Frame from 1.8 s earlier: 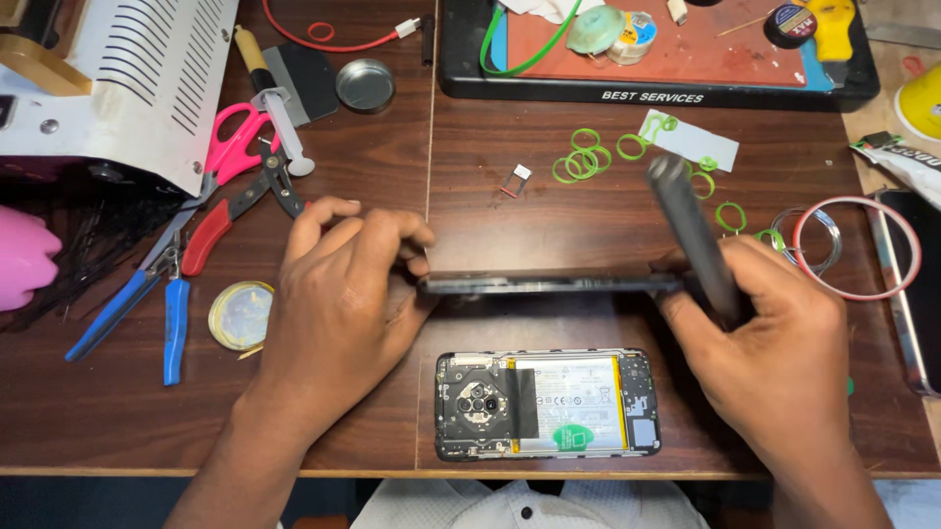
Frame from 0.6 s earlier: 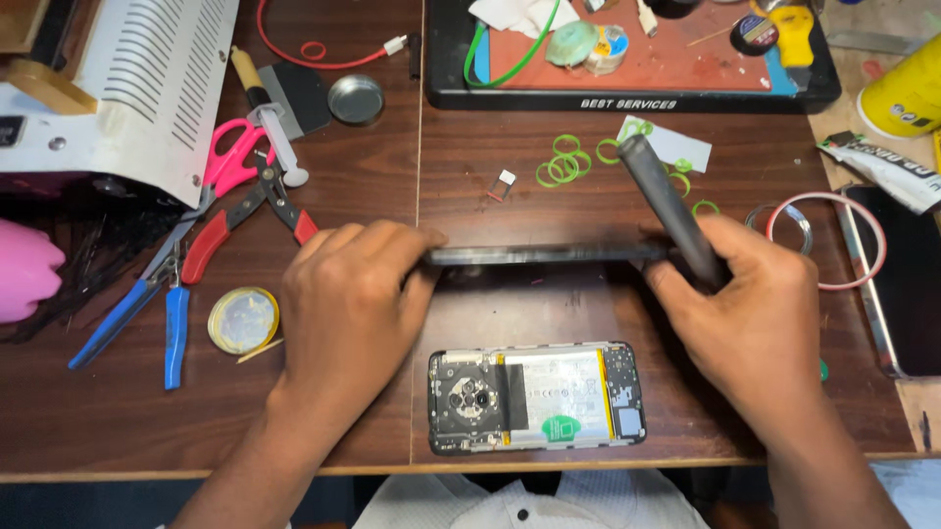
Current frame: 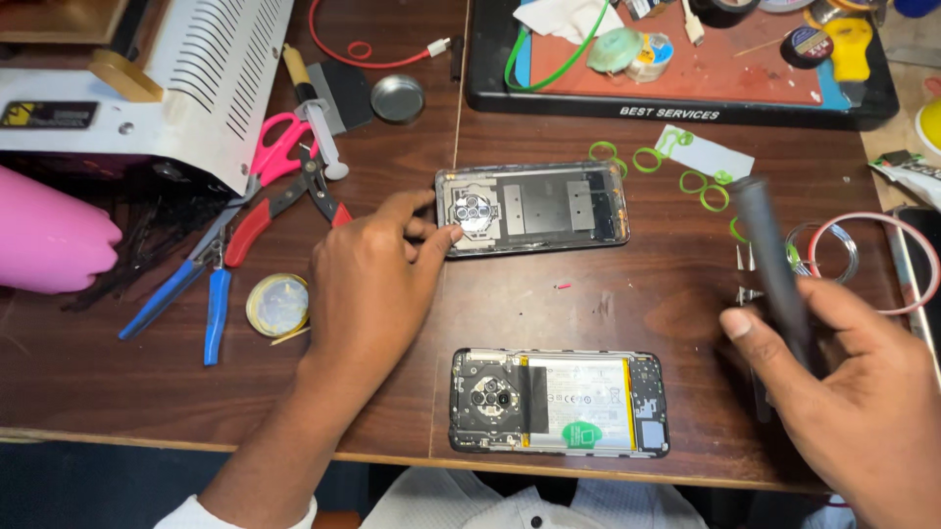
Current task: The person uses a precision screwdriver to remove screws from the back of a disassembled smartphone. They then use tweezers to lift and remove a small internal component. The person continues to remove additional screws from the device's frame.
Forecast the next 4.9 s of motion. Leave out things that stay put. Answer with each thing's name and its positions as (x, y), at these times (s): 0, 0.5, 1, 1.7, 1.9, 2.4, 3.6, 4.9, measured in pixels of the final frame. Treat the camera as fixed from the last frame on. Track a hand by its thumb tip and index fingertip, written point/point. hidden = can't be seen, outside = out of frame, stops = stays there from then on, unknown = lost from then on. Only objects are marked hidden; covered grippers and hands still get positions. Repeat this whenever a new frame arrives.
grey electric precision screwdriver: (779, 279) (832, 359) (805, 367) (771, 441) (744, 439) (725, 453) (730, 427) (710, 439)
left hand: (454, 234)/(431, 205) (444, 233)/(425, 222) (402, 401)/(393, 394) (526, 483)/(507, 396) (530, 469)/(510, 369) (547, 467)/(519, 367) (546, 445)/(526, 352) (543, 450)/(524, 360)
right hand: (739, 322)/(750, 299) (853, 339)/(830, 317) (821, 357)/(816, 330) (792, 433)/(741, 391) (729, 452)/(722, 412) (687, 437)/(707, 394) (694, 412)/(703, 379) (679, 423)/(709, 389)

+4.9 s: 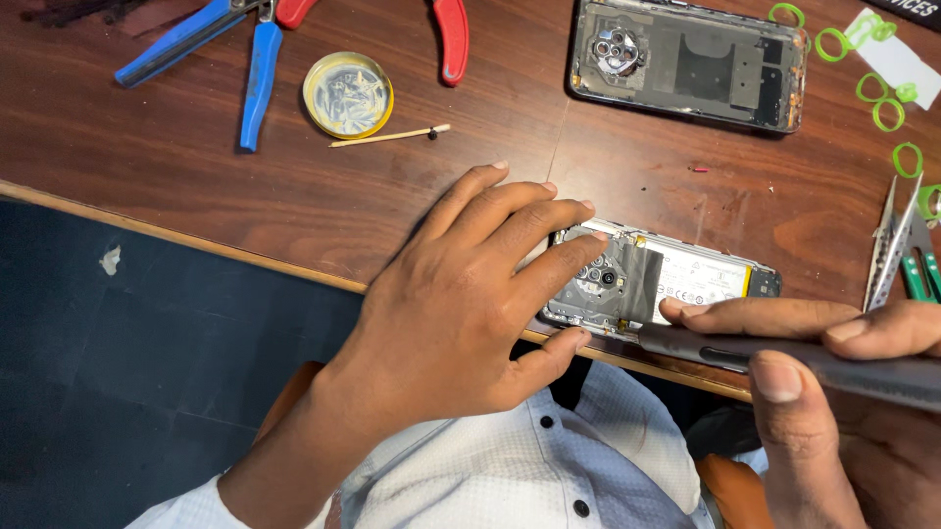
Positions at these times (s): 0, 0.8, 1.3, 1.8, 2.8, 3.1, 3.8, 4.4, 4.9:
grey electric precision screwdriver: (809, 364) (815, 367) (920, 337) (910, 348) (914, 365) (930, 365) (920, 366) (917, 341) (930, 337)
left hand: (585, 345)/(593, 246) (587, 348)/(594, 246) (745, 370)/(739, 316) (755, 350)/(755, 329) (749, 353)/(743, 326) (734, 375)/(730, 295) (591, 362)/(592, 251) (599, 370)/(619, 239) (603, 368)/(619, 240)
right hand: (776, 342)/(824, 314) (817, 350)/(830, 327) outside outside outside (936, 343)/outside (821, 338)/(870, 315) (826, 335)/(888, 291) (845, 331)/(907, 292)

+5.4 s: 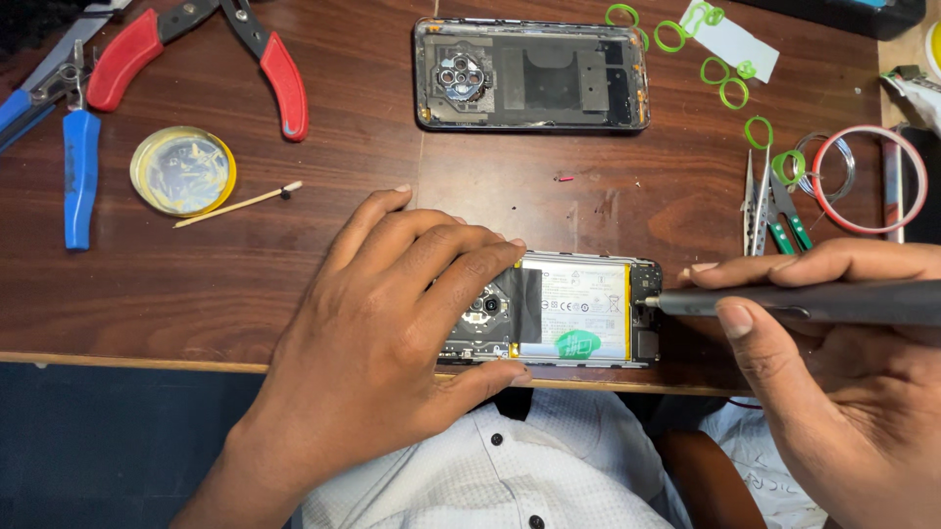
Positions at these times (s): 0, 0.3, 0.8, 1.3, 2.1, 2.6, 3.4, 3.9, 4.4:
grey electric precision screwdriver: (812, 304) (814, 307) (789, 301) (783, 311) (815, 206) (817, 203) (823, 214) (833, 238) (853, 251)
left hand: (521, 380)/(508, 256) (523, 380)/(509, 255) (584, 343)/(571, 301) (592, 332)/(583, 315) (493, 210)/(483, 205) (500, 216)/(489, 206) (540, 214)/(537, 197) (579, 180)/(590, 185) (600, 188)/(598, 170)
right hand: (739, 308)/(789, 260) (746, 313)/(799, 268) (817, 293)/(842, 273) (783, 317)/(820, 288) (730, 208)/(785, 186) (727, 192)/(770, 168) (741, 197)/(782, 179) (764, 213)/(808, 200) (793, 225)/(838, 211)

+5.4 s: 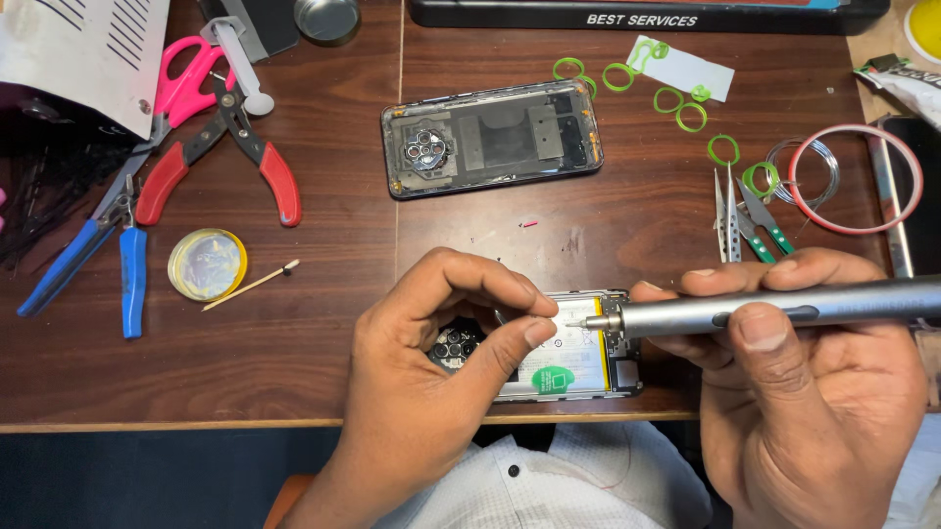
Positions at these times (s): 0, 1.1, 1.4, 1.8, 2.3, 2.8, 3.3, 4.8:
grey electric precision screwdriver: (787, 309) (783, 298) (788, 290) (746, 334) (718, 370) (709, 372) (711, 375) (718, 396)
left hand: (545, 330)/(528, 303) (534, 342)/(502, 274) (412, 290)/(395, 266) (461, 388)/(451, 343) (490, 404)/(483, 371) stops
right hand: (759, 304)/(777, 270) (765, 296)/(771, 284) (770, 290)/(789, 279) (713, 328)/(742, 312) (678, 361)/(729, 332) (658, 362)/(698, 343) (668, 365)/(711, 336) (645, 380)/(681, 358)

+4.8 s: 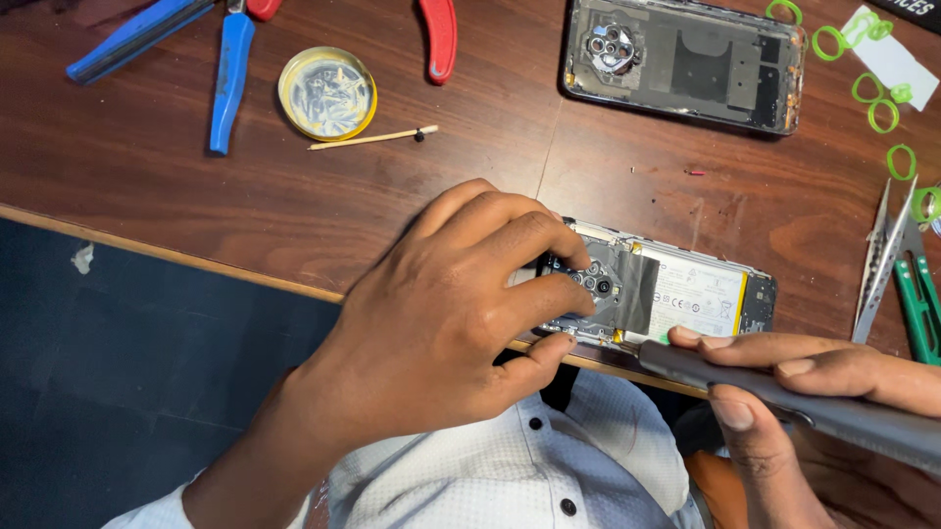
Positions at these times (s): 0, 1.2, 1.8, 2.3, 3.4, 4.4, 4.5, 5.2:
grey electric precision screwdriver: (801, 403) (793, 366) (797, 363) (797, 366) (854, 317) (819, 341) stops
left hand: (561, 347)/(565, 311) (544, 340)/(573, 305) (545, 333)/(571, 304) (539, 325)/(572, 303) (458, 233)/(495, 207) (569, 426)/(581, 352) (566, 417)/(582, 349) (593, 431)/(557, 358)
right hand: (718, 368)/(771, 356) (709, 352)/(758, 314) (707, 348)/(758, 304) (696, 351)/(735, 321) (884, 330)/(851, 303) (846, 363)/(859, 357) (833, 361)/(852, 356) (803, 335)/(838, 334)

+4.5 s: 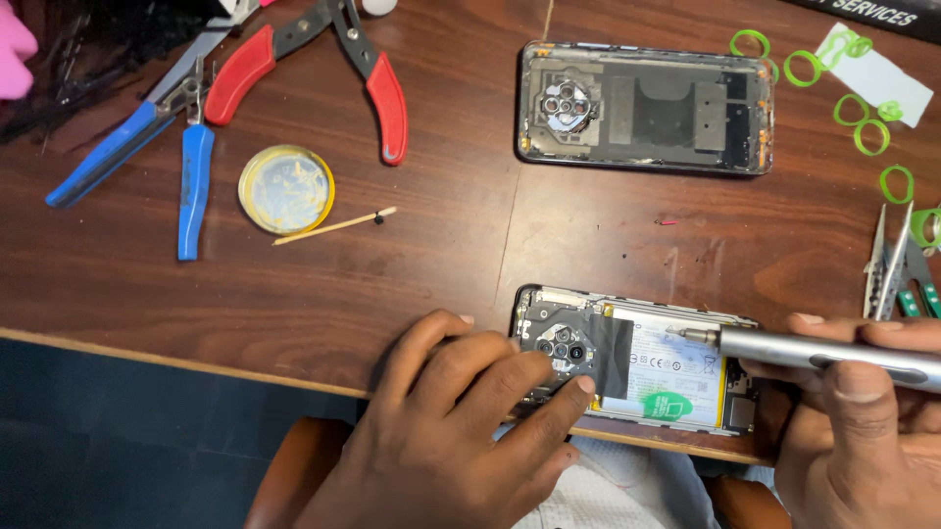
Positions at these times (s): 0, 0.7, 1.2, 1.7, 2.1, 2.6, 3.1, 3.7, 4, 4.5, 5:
grey electric precision screwdriver: (838, 357) (833, 364) (830, 360) (829, 360) (821, 359) (798, 347) (800, 345) (797, 333) (798, 326) stops
left hand: (570, 458)/(578, 390) (596, 475)/(555, 399) (615, 403)/(604, 312) (557, 379)/(577, 327) (527, 372)/(532, 324) (527, 391)/(483, 291) (538, 432)/(517, 298) (531, 425)/(507, 334) (529, 420)/(506, 370) (530, 415)/(496, 407) (533, 418)/(527, 393)
right hand: (854, 378)/(877, 369) (818, 354)/(858, 349) (826, 357)/(851, 350) (814, 360)/(844, 349) (812, 363)/(842, 354) (844, 362)/(832, 342) (855, 360)/(812, 335) (869, 365)/(814, 331) (857, 357)/(811, 324) (883, 373)/(816, 329) (855, 356)/(802, 334)

